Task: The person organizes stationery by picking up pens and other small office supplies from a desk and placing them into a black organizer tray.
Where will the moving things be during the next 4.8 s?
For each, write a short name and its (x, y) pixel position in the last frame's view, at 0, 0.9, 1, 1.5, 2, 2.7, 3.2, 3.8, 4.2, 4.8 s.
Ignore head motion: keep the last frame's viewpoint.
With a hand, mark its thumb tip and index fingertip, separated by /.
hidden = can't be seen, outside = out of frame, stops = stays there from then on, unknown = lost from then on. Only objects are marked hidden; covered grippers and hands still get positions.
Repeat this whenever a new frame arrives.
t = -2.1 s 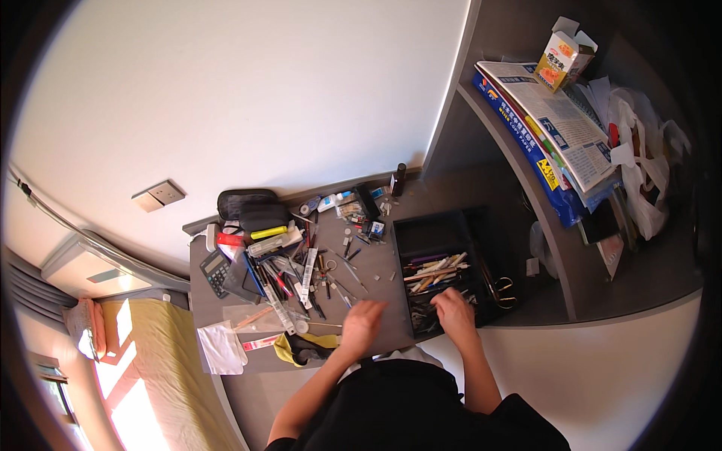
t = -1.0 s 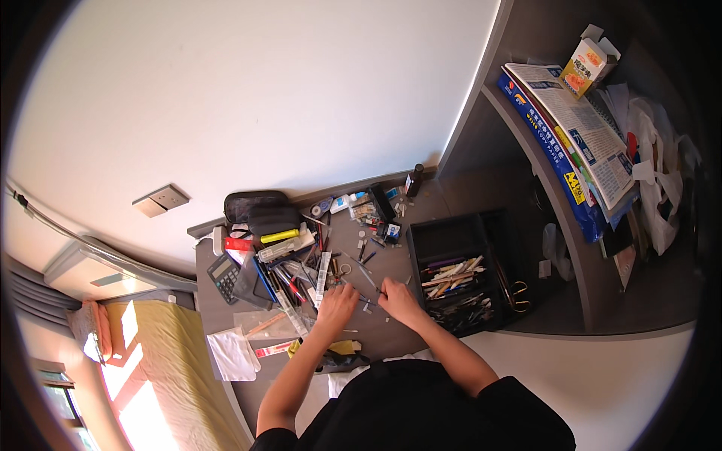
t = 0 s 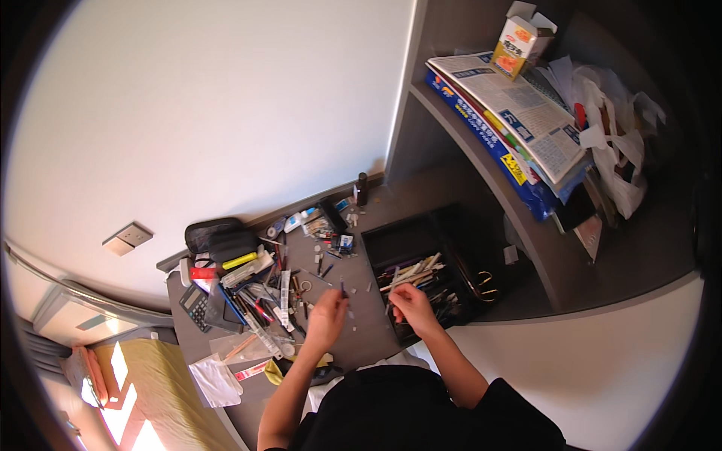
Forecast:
thin blue pen: (344, 295) (436, 317) (431, 320) hidden hidden hidden hidden hidden hidden hidden
left hand: (345, 302)/(341, 300) (424, 319)/(424, 313) (413, 320)/(414, 314) (326, 327)/(326, 324) (333, 324)/(332, 320) (374, 320)/(373, 310) (362, 324)/(359, 318) (314, 339)/(309, 339) (302, 327)/(298, 327) (309, 317)/(305, 312)
right hand: (390, 296)/(391, 297) (426, 315)/(426, 313) (425, 314)/(427, 311) (353, 338)/(352, 326) (353, 327)/(353, 322) (368, 300)/(363, 307) (466, 246)/(462, 246) (376, 296)/(374, 290) (323, 323)/(325, 317) (399, 310)/(398, 309)

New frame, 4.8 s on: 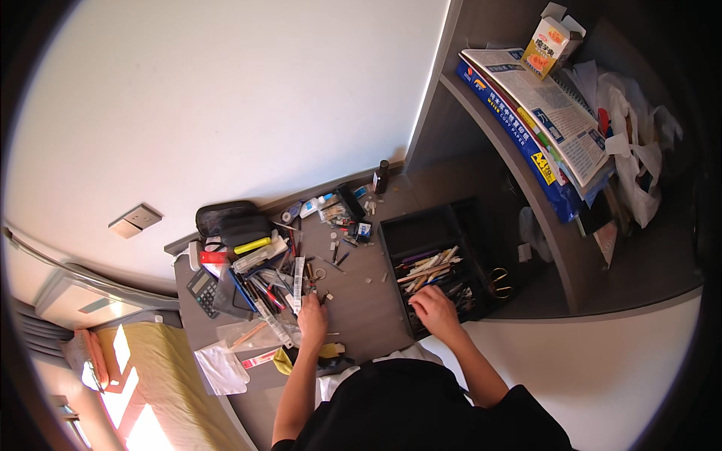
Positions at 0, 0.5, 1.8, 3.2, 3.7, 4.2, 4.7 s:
small black ink bottle with blue label: (363, 231) (363, 231) (363, 231) (427, 271) (407, 303) (476, 249) hidden
left hand: (321, 306)/(317, 301) (347, 307)/(349, 306) (334, 263)/(330, 263) (413, 306)/(409, 286) (411, 316)/(402, 280) (404, 308)/(397, 272) (397, 310)/(398, 283)
right hand: (415, 303)/(414, 301) (353, 303)/(351, 295) (349, 264)/(347, 262) (424, 275)/(435, 265) (408, 315)/(415, 293) (478, 255)/(484, 238) (490, 250)/(487, 244)

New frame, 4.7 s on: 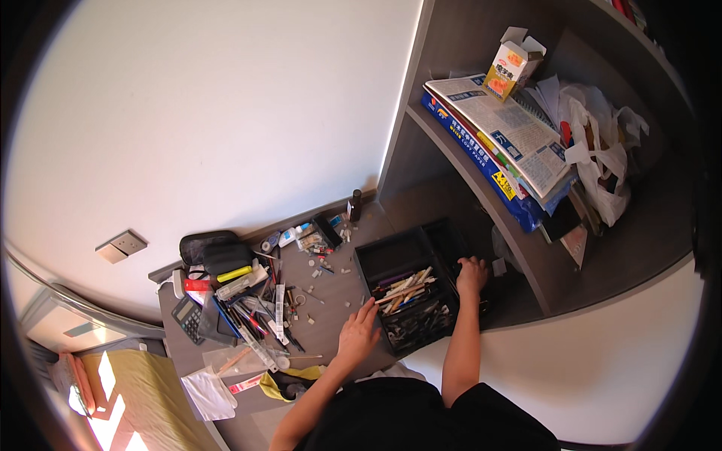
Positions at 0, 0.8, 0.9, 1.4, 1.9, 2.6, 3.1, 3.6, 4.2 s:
black rectangular case: (327, 231) (327, 231) (327, 231) (325, 226) (442, 240) (441, 237) hidden hidden hidden
long clear packet with blue end: hidden hidden hidden hidden (325, 230) (325, 230) (327, 230) (320, 234) (380, 288)
left hand: (377, 331)/(376, 304) (365, 331)/(369, 307) (353, 332)/(355, 312) (316, 280)/(313, 263) (333, 274)/(333, 255) (327, 290)/(328, 282) (323, 287)/(321, 284) (313, 284)/(316, 278) (354, 315)/(357, 308)
right hand: (465, 268)/(462, 263) (364, 253)/(359, 244) (348, 255)/(345, 243) (328, 239)/(338, 232) (437, 249)/(452, 238) (443, 249)/(452, 241) (333, 232)/(330, 225) (333, 245)/(333, 245) (376, 287)/(372, 290)

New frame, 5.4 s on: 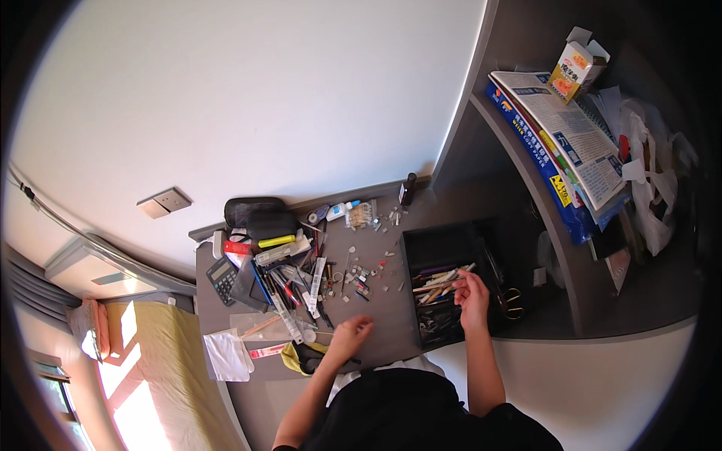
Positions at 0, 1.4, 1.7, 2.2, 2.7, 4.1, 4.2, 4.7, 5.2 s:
left hand: (371, 326)/(370, 321) (320, 303)/(317, 297) (324, 308)/(318, 303) (309, 319)/(309, 312) (310, 310)/(319, 306) (432, 270)/(439, 265) (433, 270)/(438, 267) (465, 302)/(477, 288) (424, 303)/(429, 295)
right hand: (469, 275)/(459, 272) (335, 302)/(338, 292) (332, 299)/(337, 292) (334, 296)/(336, 294) (333, 296)/(338, 297) (453, 304)/(446, 300) (456, 309)/(449, 304) (474, 294)/(470, 289) (508, 273)/(507, 272)

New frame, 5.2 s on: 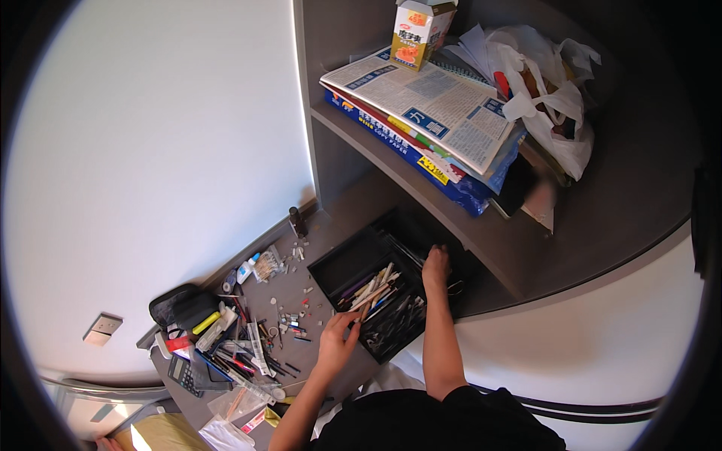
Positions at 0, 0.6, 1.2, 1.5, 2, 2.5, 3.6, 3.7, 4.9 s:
long white refill packet: (257, 348) (257, 348) (257, 348) (257, 348) (251, 341) (258, 343) (300, 341) (302, 338) (393, 313)
left hand: (358, 324)/(359, 315) (343, 340)/(344, 332) (318, 373)/(317, 368) (283, 380)/(280, 378) (262, 360)/(257, 350) (270, 356)/(258, 353) (259, 354)/(255, 355) (258, 351)/(253, 354) (397, 327)/(398, 323)
right hand: (433, 253)/(432, 251) (429, 252)/(427, 250) (416, 255)/(418, 253) (351, 287)/(348, 280) (288, 354)/(283, 348) (269, 333)/(266, 328) (289, 339)/(291, 345) (292, 338)/(292, 344) (411, 299)/(401, 293)

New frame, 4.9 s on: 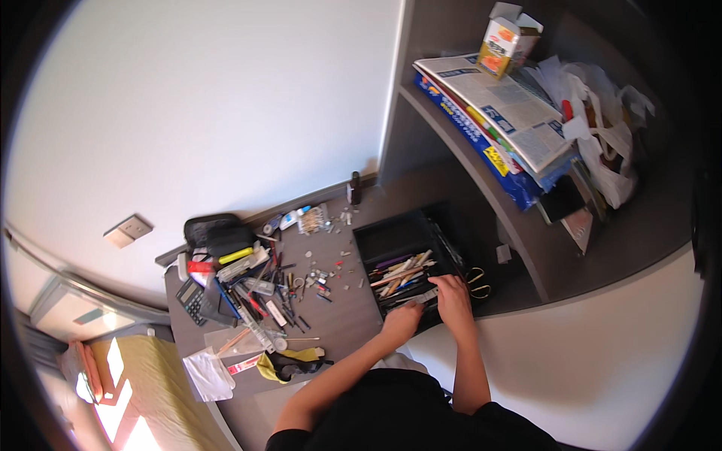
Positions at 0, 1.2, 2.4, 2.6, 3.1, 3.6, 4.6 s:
slim black pen: hidden (296, 314) (296, 314) (296, 314) (292, 312) (380, 314) hidden
left hand: (417, 315)/(419, 312) (282, 323)/(282, 319) (299, 327)/(293, 329) (306, 336)/(302, 338) (298, 346)/(297, 346) (340, 331)/(340, 331) (305, 315)/(305, 313)
right hand: (441, 288)/(433, 280) (296, 303)/(295, 301) (325, 308)/(327, 298) (322, 307)/(326, 299) (313, 314)/(316, 310) (400, 319)/(405, 313) (391, 310)/(390, 301)

